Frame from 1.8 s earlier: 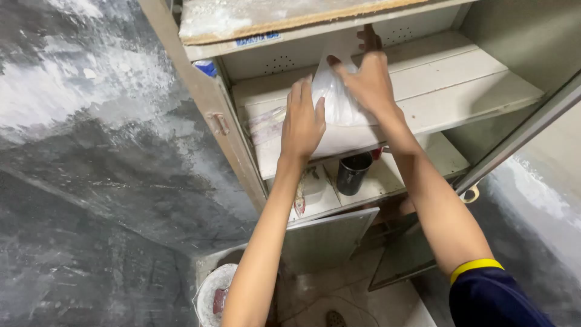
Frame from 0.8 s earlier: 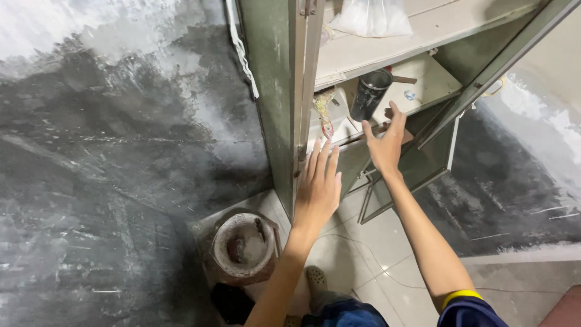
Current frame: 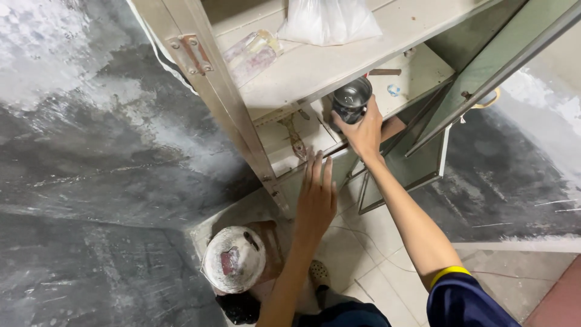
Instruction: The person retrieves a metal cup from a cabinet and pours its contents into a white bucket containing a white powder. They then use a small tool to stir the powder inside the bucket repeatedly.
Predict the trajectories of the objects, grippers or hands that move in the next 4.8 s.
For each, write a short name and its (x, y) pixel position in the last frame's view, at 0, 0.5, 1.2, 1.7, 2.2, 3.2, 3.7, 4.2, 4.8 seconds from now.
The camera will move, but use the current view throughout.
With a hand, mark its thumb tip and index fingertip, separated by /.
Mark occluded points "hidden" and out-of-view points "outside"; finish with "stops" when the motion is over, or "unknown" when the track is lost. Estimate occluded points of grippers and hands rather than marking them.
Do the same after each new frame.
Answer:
black metal cup: (351, 101) (327, 189) (346, 262) (341, 261) (354, 257) (364, 258) (360, 257) (352, 254) (340, 254)
reddish plaster-stained scraper: (229, 262) (229, 262) (229, 262) (229, 262) (229, 262) (276, 270) (273, 273) (257, 271) (243, 285)
left hand: (332, 183)/(328, 159) (319, 239)/(311, 222) (303, 284)/(291, 272) (312, 282)/(298, 270) (327, 267)/(316, 259) (325, 269)/(324, 268) (327, 277)/(328, 269) (311, 266)/(311, 265) (321, 265)/(319, 262)
right hand: (333, 112)/(357, 88) (338, 189)/(354, 167) (348, 275)/(350, 252) (349, 273)/(342, 250) (359, 273)/(348, 251) (360, 273)/(353, 249) (356, 270)/(348, 247) (357, 268)/(350, 243) (353, 265)/(343, 239)

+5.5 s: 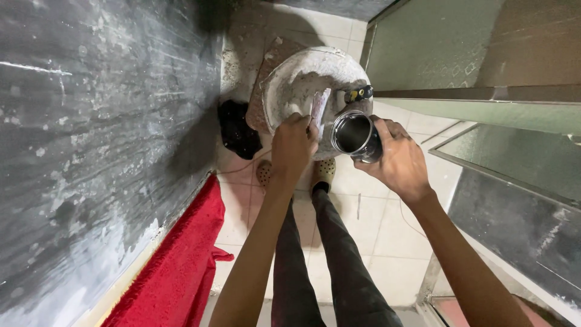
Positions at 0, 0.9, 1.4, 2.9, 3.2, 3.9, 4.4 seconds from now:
black metal cup: (357, 135) (355, 135) (360, 134) (368, 139) (377, 148) (371, 173) (370, 171)
reddish plaster-stained scraper: (320, 109) (312, 112) (300, 109) (290, 102) (264, 132) (254, 106) (249, 120)
left hand: (313, 127)/(310, 120) (309, 126)/(307, 120) (296, 121)/(294, 117) (280, 114)/(278, 112) (257, 127)/(254, 124) (252, 121)/(249, 120) (257, 142)/(253, 132)
right hand: (356, 164)/(374, 120) (354, 162)/(372, 119) (358, 161)/(374, 121) (357, 161)/(378, 129) (358, 165)/(381, 137) (350, 184)/(378, 163) (349, 182)/(376, 160)

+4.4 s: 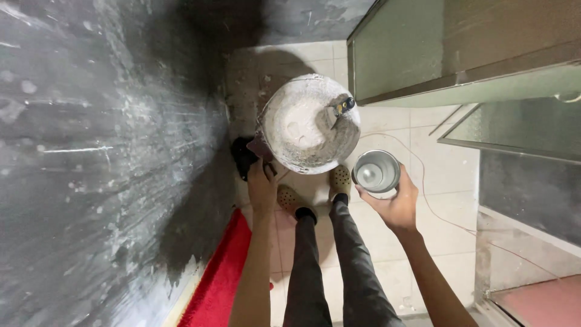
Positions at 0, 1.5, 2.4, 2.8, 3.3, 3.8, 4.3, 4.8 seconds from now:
black metal cup: (376, 173) (356, 152) (356, 153) (354, 151) (376, 158) (445, 150) outside outside
left hand: (267, 164)/(262, 155) (306, 160)/(300, 135) (302, 164)/(294, 141) (303, 165)/(297, 141) (308, 171)/(302, 146) (373, 160)/(374, 122) (555, 58)/outside (528, 48)/outside
right hand: (358, 186)/(380, 161) (355, 178)/(368, 140) (355, 180)/(367, 141) (353, 177)/(366, 138) (361, 177)/(385, 150) (417, 171)/(465, 127) outside outside

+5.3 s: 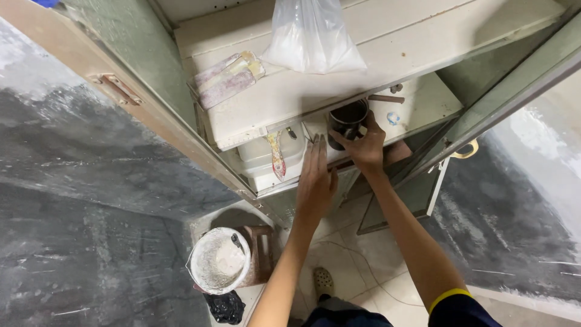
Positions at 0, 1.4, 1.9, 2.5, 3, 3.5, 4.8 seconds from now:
white bucket: (220, 260) (220, 260) (220, 295) (215, 292) (220, 284) stops
putty knife with black and yellow handle: (237, 243) (237, 243) (239, 284) (236, 279) (231, 285) (225, 290) (210, 296)
left hand: (334, 169)/(322, 141) (280, 307)/(264, 291) (268, 296)/(261, 291) (264, 284)/(257, 280) (265, 275)/(262, 273) stops
right hand: (332, 133)/(353, 110) (317, 275)/(316, 256) (313, 258)/(321, 246) (318, 252)/(311, 245) (326, 263)/(313, 257) (323, 265)/(310, 260) (311, 275)/(311, 270)

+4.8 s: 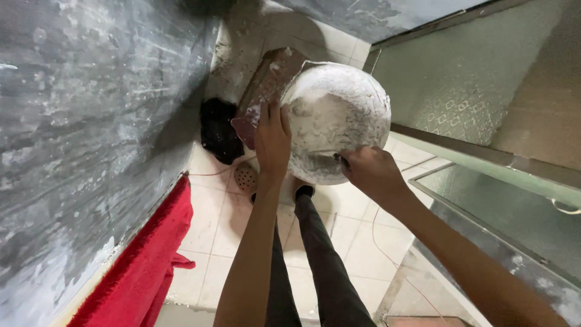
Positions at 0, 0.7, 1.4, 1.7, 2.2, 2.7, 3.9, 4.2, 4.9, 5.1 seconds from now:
putty knife with black and yellow handle: (338, 157) (344, 133) (346, 139) (337, 135) (344, 130) (346, 127) (332, 140) (332, 146) (340, 146) (333, 145)
right hand: (341, 166)/(342, 159) (350, 148)/(355, 145) (349, 148)/(354, 141) (349, 145)/(348, 139) (357, 145)/(351, 130) (357, 145)/(355, 137) (345, 144)/(341, 140) (348, 149)/(340, 143) (355, 155)/(348, 145) (342, 153)/(340, 147)

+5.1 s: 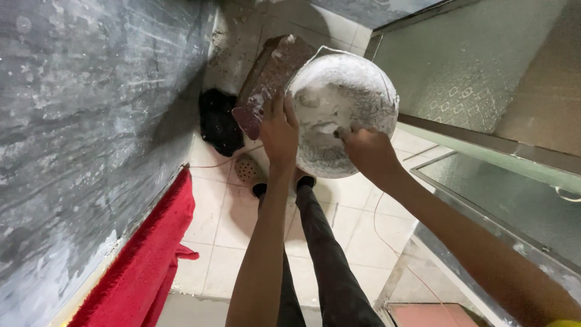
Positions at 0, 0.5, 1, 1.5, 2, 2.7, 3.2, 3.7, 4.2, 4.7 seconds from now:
white bucket: (341, 115) (344, 111) (344, 111) (345, 112) (341, 119) (338, 116) (334, 110) stops
putty knife with black and yellow handle: (336, 133) (326, 118) (333, 130) (336, 133) (339, 137) (343, 125) (340, 122) (335, 140) (327, 134) (334, 135)
left hand: (288, 98)/(282, 88) (288, 97)/(283, 85) (289, 96)/(284, 84) (291, 94)/(286, 84) (293, 90)/(287, 79) (288, 106)/(270, 97) (285, 102)/(275, 100) (280, 100)/(269, 98) (280, 100)/(269, 96) (285, 100)/(273, 93)
right hand: (345, 141)/(343, 135) (340, 126)/(337, 120) (350, 139)/(344, 131) (351, 141)/(344, 131) (356, 144)/(350, 139) (354, 140)/(349, 127) (353, 136)/(342, 124) (347, 141)/(343, 139) (338, 143)/(335, 138) (344, 144)/(342, 139)

